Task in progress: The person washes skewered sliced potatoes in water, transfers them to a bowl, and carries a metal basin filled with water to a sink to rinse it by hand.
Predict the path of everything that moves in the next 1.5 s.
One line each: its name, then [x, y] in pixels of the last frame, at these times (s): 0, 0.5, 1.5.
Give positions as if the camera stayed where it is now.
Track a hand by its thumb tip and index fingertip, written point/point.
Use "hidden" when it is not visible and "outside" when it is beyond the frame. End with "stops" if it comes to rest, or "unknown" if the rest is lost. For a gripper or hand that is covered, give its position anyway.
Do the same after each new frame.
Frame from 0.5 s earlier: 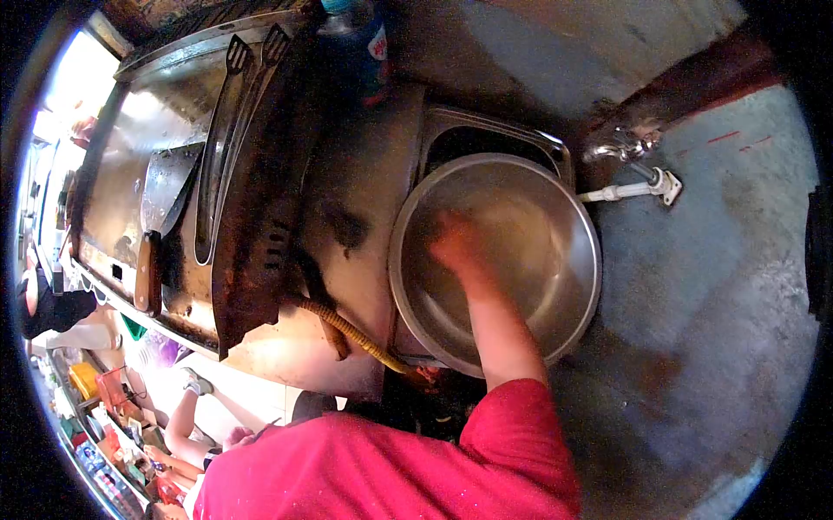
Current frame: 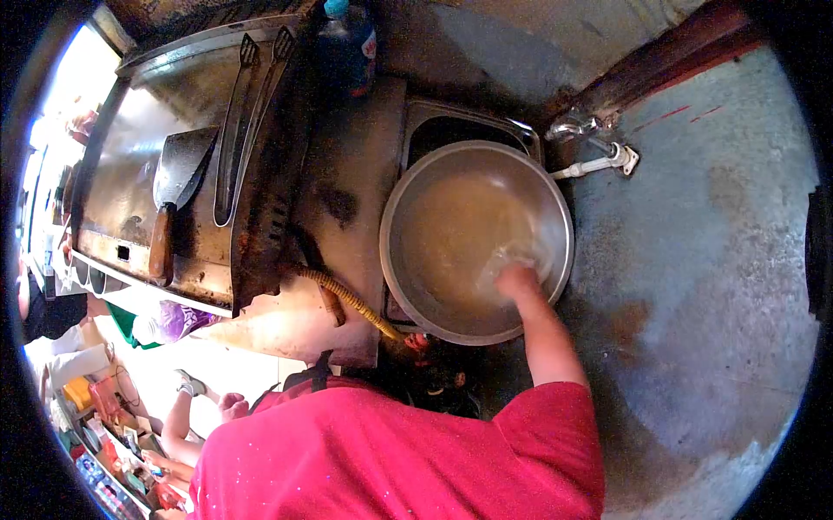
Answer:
right hand: [499, 274]/[504, 267] [416, 228]/[426, 211] [429, 309]/[435, 294]

